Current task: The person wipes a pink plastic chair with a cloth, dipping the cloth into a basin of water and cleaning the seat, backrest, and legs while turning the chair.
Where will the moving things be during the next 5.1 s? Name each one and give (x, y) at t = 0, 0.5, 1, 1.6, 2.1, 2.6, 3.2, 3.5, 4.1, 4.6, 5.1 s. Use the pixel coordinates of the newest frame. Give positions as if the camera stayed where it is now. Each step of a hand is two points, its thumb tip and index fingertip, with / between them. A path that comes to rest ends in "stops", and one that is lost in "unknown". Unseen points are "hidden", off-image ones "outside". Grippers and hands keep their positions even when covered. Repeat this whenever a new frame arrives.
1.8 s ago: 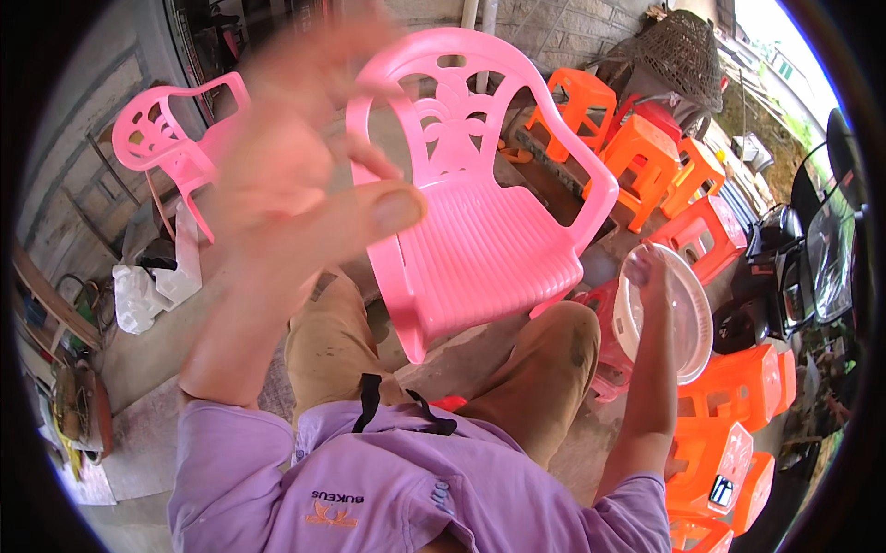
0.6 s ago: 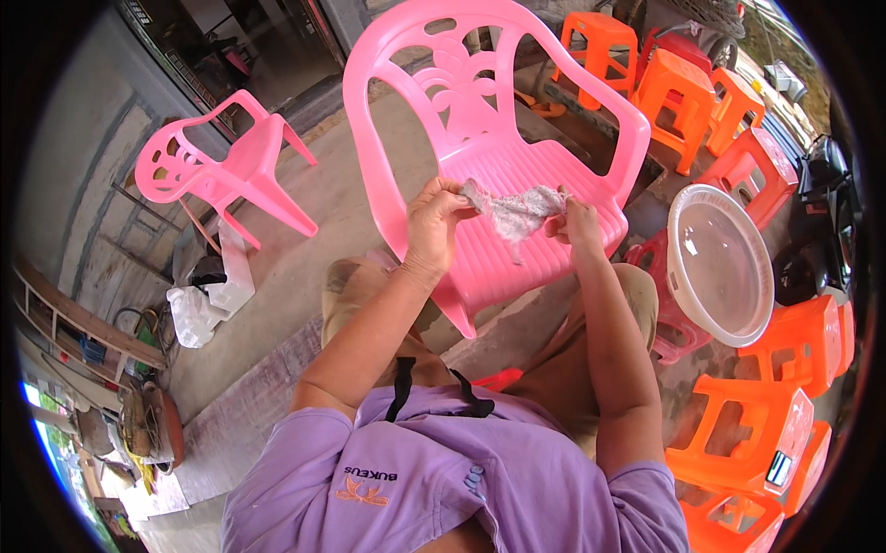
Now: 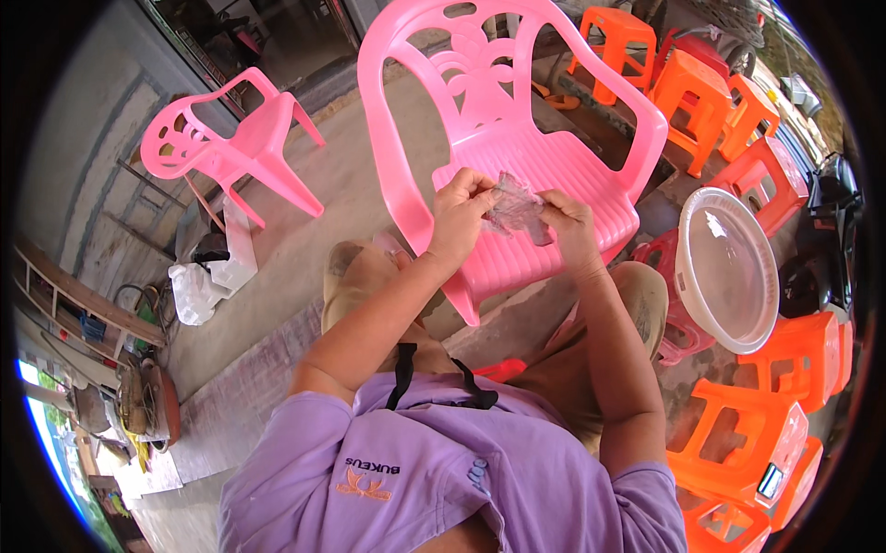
pink plastic armchair: (507, 152) (507, 152) (478, 149) (472, 137) (480, 134) (475, 144) (490, 146) (482, 152) (485, 150) (477, 151) (483, 141)
small pinkish-grey cloth: (516, 209) (477, 253) (532, 186) (543, 142) (481, 161) (596, 197) (614, 214) (599, 219) (484, 172) (465, 260) (383, 190)
left hand: (497, 192)/(494, 189) (384, 153)/(369, 141) (378, 156)/(408, 145) (384, 144)/(412, 137) (386, 145)/(411, 139) (386, 144)/(410, 136) (389, 143)/(410, 136) (387, 145)/(407, 139) (389, 146)/(419, 153) (386, 146)/(412, 154) (390, 155)/(409, 144)
right hand: (532, 213)/(527, 208) (499, 257)/(492, 248) (519, 210)/(521, 196) (516, 157)/(526, 140) (477, 173)/(477, 153) (581, 213)/(595, 193) (600, 222)/(617, 203) (573, 232)/(590, 211) (464, 202)/(467, 183) (468, 253)/(462, 241) (386, 172)/(377, 145)

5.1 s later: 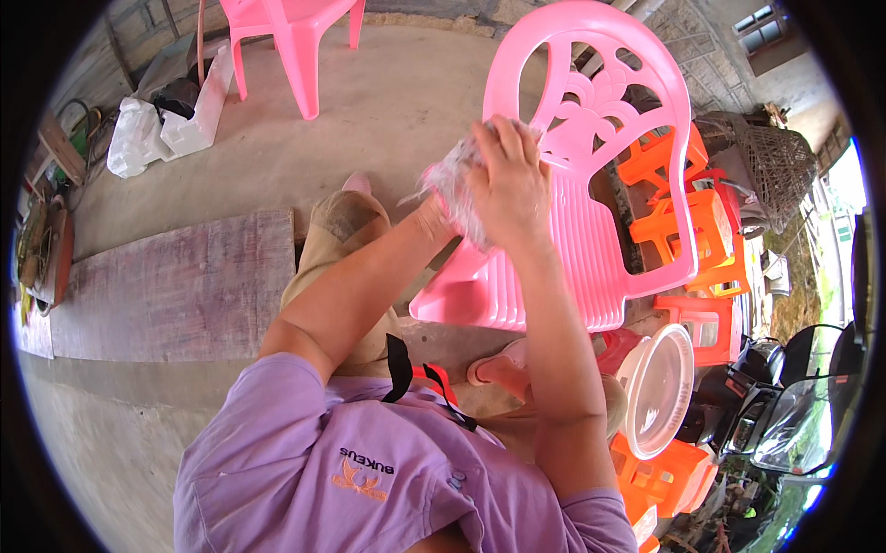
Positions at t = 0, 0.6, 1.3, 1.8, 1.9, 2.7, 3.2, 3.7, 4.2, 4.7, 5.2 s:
pink plastic armchair: (570, 194) (568, 191) (565, 183) (556, 174) (556, 174) (562, 191) (552, 201) (549, 209) (545, 207) (548, 206) (545, 213)
small pinkish-grey cloth: (464, 182) (478, 165) (504, 86) (559, 24) (583, 23) (664, 208) (675, 267) (535, 257) (586, 297) (573, 252) (551, 181)
left hand: (490, 146)/(519, 152) (491, 179)/(513, 173) (482, 179)/(511, 189) (487, 223)/(501, 198) (486, 224)/(499, 198) (483, 201)/(495, 179) (483, 186)/(505, 174) (491, 182)/(514, 177) (491, 185)/(513, 180) (495, 191)/(517, 184) (499, 199)/(517, 187)
right hand: (483, 168)/(491, 129) (483, 164)/(478, 127) (496, 102)/(492, 69) (550, 29)/(561, 3) (581, 25)/(595, 4) (669, 209)/(682, 206) (664, 275)/(679, 269) (506, 281)/(518, 259) (543, 294)/(570, 283) (540, 256)/(563, 241) (522, 182)/(538, 175)

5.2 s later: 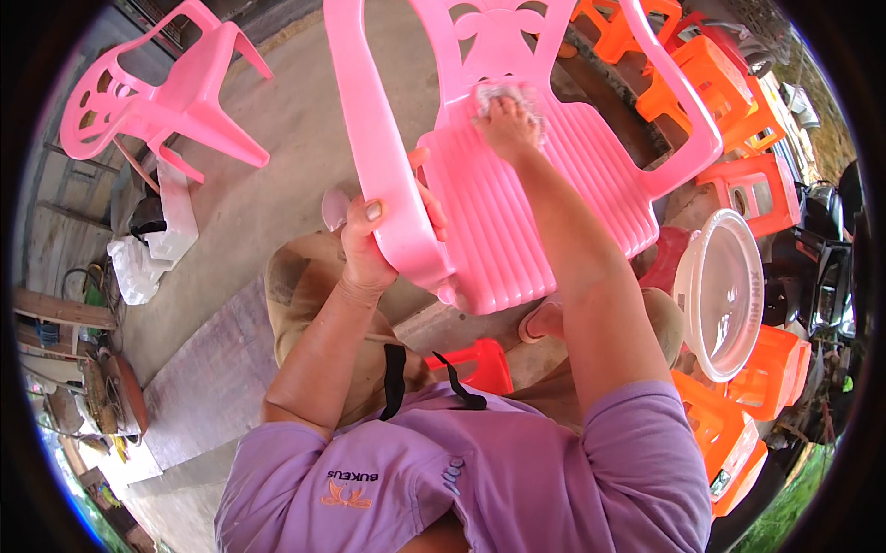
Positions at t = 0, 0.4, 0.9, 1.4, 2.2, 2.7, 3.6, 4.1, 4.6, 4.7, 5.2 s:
pink plastic armchair: (505, 145) (507, 139) (510, 136) (516, 122) (501, 120) (503, 124) (507, 129) (507, 119) (519, 118) (533, 128) (491, 123)
small pinkish-grey cloth: (504, 102) (472, 180) (500, 263) (548, 210) (573, 124) (634, 208) (626, 195) (686, 170) (662, 173) (675, 182) (685, 112)
left hand: (376, 199)/(426, 151) (367, 196)/(414, 147) (369, 179)/(418, 145) (356, 73)/(309, 53) (354, 48)/outside (362, 42)/outside (358, 43)/outside (347, 45)/outside (361, 65)/(334, 5) (369, 120)/(337, 56) (288, 135)/(267, 101)
right hand: (471, 121)/(487, 103) (448, 229)/(446, 200) (493, 308)/(479, 284) (517, 217)/(526, 202) (553, 124)/(567, 109) (624, 205)/(644, 195) (639, 203)/(636, 208) (702, 180)/(699, 167) (675, 167)/(670, 154) (684, 169)/(678, 157) (696, 113)/(694, 100)

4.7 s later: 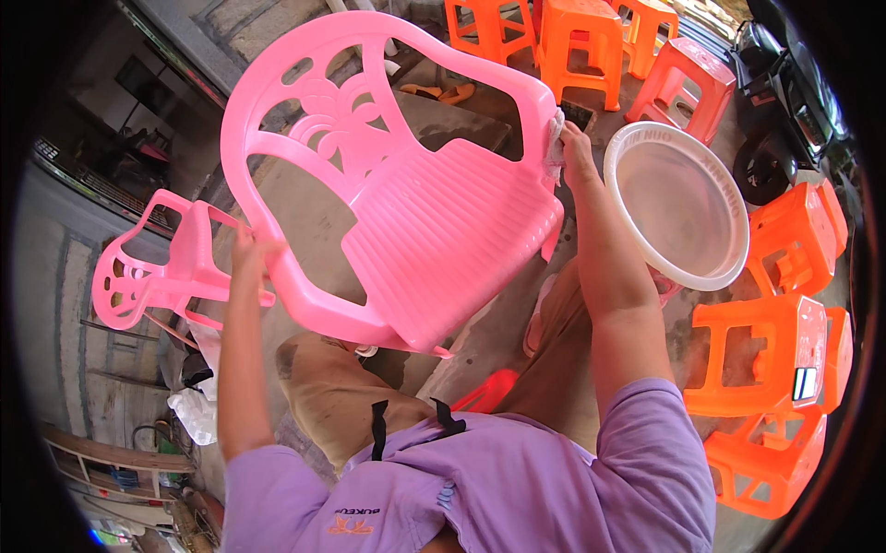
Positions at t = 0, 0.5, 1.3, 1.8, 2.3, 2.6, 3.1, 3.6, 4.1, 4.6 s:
pink plastic armchair: (404, 187) (376, 202) (337, 207) (323, 213) (321, 225) (303, 217) (309, 217) (299, 228) (296, 237) (294, 239)
small pinkish-grey cloth: (555, 141) (480, 88) (405, 139) (437, 172) (423, 178) (477, 202) (366, 186) (467, 221) (445, 215) (345, 193)
left hand: (281, 248)/(251, 216) (247, 277)/(227, 261) (220, 301)/(206, 287) (219, 297)/(202, 277) (319, 95)/(305, 90) (287, 82)/(275, 87) (281, 84)/(275, 86) (242, 102)/(234, 108) (238, 111)/(230, 117) (240, 112)/(235, 118)
right hand: (553, 125)/(544, 119) (485, 81)/(484, 72) (396, 137)/(412, 127) (436, 185)/(446, 172) (428, 193)/(440, 182) (482, 207)/(484, 192) (367, 185)/(360, 171) (452, 205)/(453, 206) (441, 205)/(440, 199) (332, 194)/(321, 178)

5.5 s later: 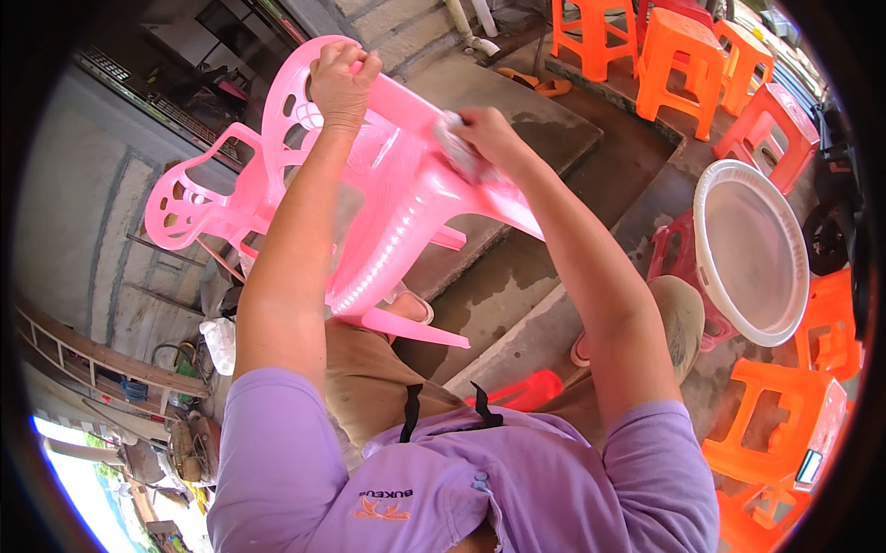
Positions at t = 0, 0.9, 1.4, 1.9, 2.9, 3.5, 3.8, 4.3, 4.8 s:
small pinkish-grey cloth: (461, 145) (392, 117) (496, 171) (575, 219) (633, 187) (720, 233) (719, 226) (722, 236) (719, 236)
left hand: (371, 60)/(363, 63) (372, 58)/(366, 62) (356, 52)/(355, 49) (341, 50)/(336, 48) (327, 64)/(325, 58) (322, 62)/(333, 49) (322, 63)/(331, 51) (335, 51)/(331, 48) (334, 54)/(330, 61)
right hand: (447, 133)/(447, 126) (384, 107)/(397, 96) (497, 173)/(506, 167) (574, 220)/(573, 213) (640, 186)/(638, 172) (708, 232)/(713, 233) (707, 233)/(702, 242) (715, 231)/(709, 227) (705, 235)/(700, 237)

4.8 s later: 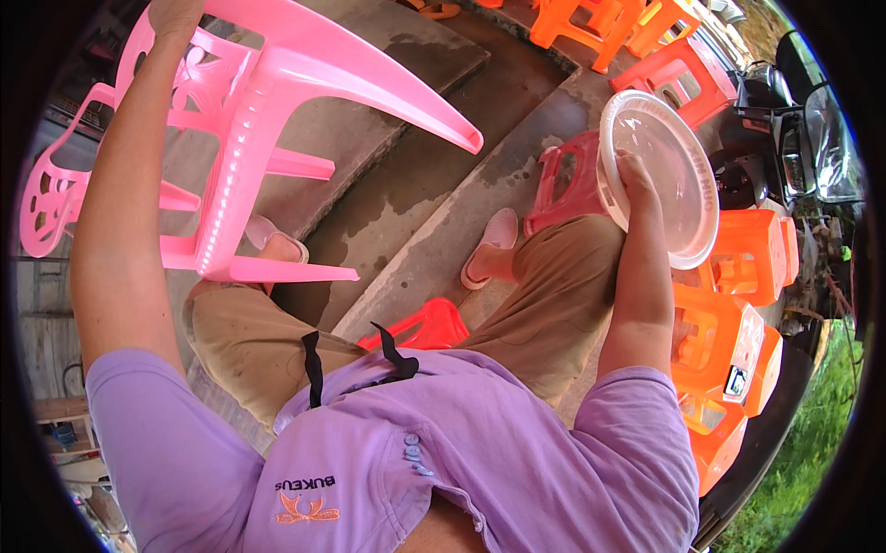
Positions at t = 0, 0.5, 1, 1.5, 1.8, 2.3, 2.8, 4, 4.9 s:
pink plastic armchair: (246, 124) (259, 122) (247, 127) (249, 119) (251, 119) (251, 124) (235, 110) (245, 106) (244, 107)
small pinkish-grey cloth: (623, 159) (638, 160) (628, 149) (629, 163) (624, 157) (627, 139) (483, 44) (407, 61) (403, 56)
right hand: (607, 157)/(601, 158) (618, 140)/(613, 150) (628, 144)/(636, 131) (643, 127)/(640, 149) (621, 131)/(626, 146) (613, 130)/(614, 137) (493, 22)/(483, 19) (414, 50)/(402, 37) (409, 39)/(393, 24)

